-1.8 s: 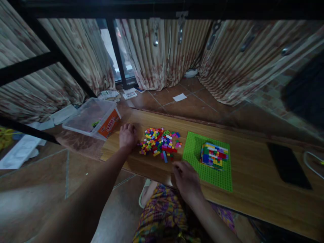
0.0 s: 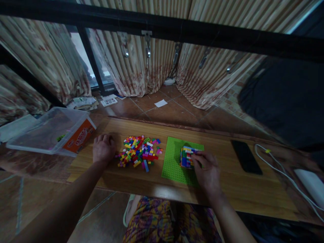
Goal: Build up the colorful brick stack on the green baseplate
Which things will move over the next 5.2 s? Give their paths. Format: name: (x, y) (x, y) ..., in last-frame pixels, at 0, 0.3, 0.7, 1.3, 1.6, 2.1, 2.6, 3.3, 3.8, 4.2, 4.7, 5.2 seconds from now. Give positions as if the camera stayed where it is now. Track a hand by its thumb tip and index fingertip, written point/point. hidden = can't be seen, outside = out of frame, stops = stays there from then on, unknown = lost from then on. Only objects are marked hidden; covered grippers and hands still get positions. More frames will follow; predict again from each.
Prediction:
small pink brick: (158, 151) (158, 151) (158, 151) (158, 151) (158, 151) (158, 151) (158, 151) (160, 152) (161, 153) (158, 151) (174, 150) (195, 148)
right hand: (193, 158)/(191, 158) (194, 160)/(190, 158) (195, 160)/(191, 157) (177, 168)/(174, 165) (157, 170)/(153, 169) (147, 172)/(147, 168) (153, 167)/(151, 163) (157, 154)/(155, 155) (159, 155)/(159, 154) (157, 152)/(158, 152) (175, 151)/(173, 150) (195, 148)/(192, 146)

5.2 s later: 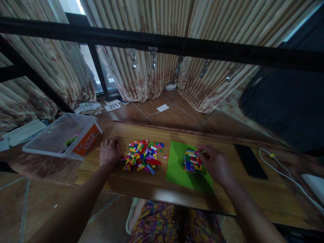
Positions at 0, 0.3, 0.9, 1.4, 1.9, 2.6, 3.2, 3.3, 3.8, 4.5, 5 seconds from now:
small pink brick: (198, 151) (197, 152) (193, 155) (192, 154) (190, 154) (189, 156) (189, 154) (190, 155) hidden hidden hidden
small blue brick: (162, 144) (162, 144) (162, 144) (162, 144) (162, 144) (162, 144) (162, 144) (162, 144) (162, 144) (161, 147) (161, 153)
right hand: (199, 152)/(196, 149) (196, 154)/(191, 155) (196, 157)/(192, 158) (195, 156)/(189, 153) (191, 158)/(189, 156) (189, 158)/(188, 157) (188, 158)/(188, 157) (189, 157)/(189, 155) (185, 163)/(182, 164) (163, 149)/(157, 148) (160, 159)/(154, 157)

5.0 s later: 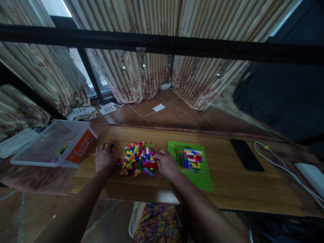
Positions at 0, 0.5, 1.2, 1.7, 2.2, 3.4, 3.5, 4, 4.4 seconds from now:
small blue brick: (158, 154) (158, 162) (165, 161) (183, 176) (194, 155) (194, 152) (194, 152) (192, 151) (191, 151)
right hand: (158, 161)/(152, 159) (160, 163)/(155, 163) (167, 161)/(164, 156) (184, 179)/(182, 171) (196, 158)/(193, 154) (195, 154)/(193, 150) (194, 153)/(193, 148) (190, 152)/(189, 149) (189, 152)/(189, 149)

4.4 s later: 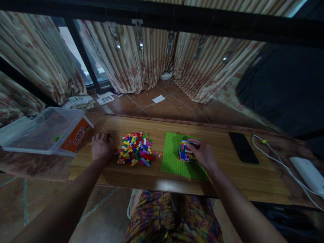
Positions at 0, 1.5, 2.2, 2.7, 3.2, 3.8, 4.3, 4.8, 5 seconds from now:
small magenta brick: hidden (150, 144) (156, 146) (156, 168) (150, 200) hidden hidden hidden hidden
left hand: (110, 139)/(111, 136) (110, 139)/(111, 136) (109, 139)/(111, 136) (106, 152)/(105, 146) (152, 202)/(150, 204) (139, 190)/(138, 194) (136, 176)/(138, 175) (138, 169)/(140, 167) (138, 168)/(141, 166)
right hand: (186, 144)/(186, 141) (150, 144)/(147, 144) (156, 148)/(154, 147) (157, 169)/(157, 167) (150, 203)/(149, 201) (163, 155)/(159, 156) (145, 164)/(144, 161) (149, 166)/(151, 168) (152, 167)/(154, 169)

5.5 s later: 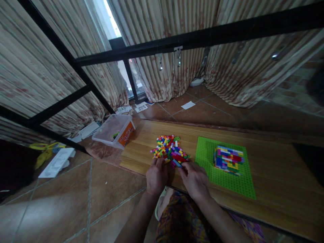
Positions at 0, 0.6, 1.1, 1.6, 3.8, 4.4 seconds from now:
left hand: (164, 165)/(165, 160) (165, 162)/(163, 159) (177, 165)/(173, 157) (178, 162)/(180, 166) (166, 142)/(169, 149) unknown
right hand: (180, 167)/(181, 168) (182, 167)/(180, 168) (177, 158)/(175, 158) (181, 164)/(176, 161) (172, 147)/(170, 147) (171, 145)/(169, 149)

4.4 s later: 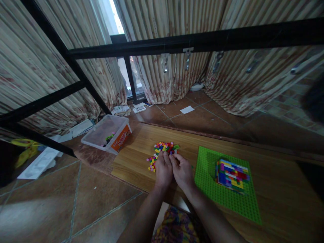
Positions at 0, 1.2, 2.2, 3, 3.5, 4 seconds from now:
long yellow brick: hidden hidden hidden hidden (188, 168) (177, 165)
right hand: (170, 155)/(167, 159) (176, 153)/(172, 157) (182, 152)/(178, 153) (167, 168)/(165, 169) (189, 173)/(181, 163) (187, 169)/(180, 163)

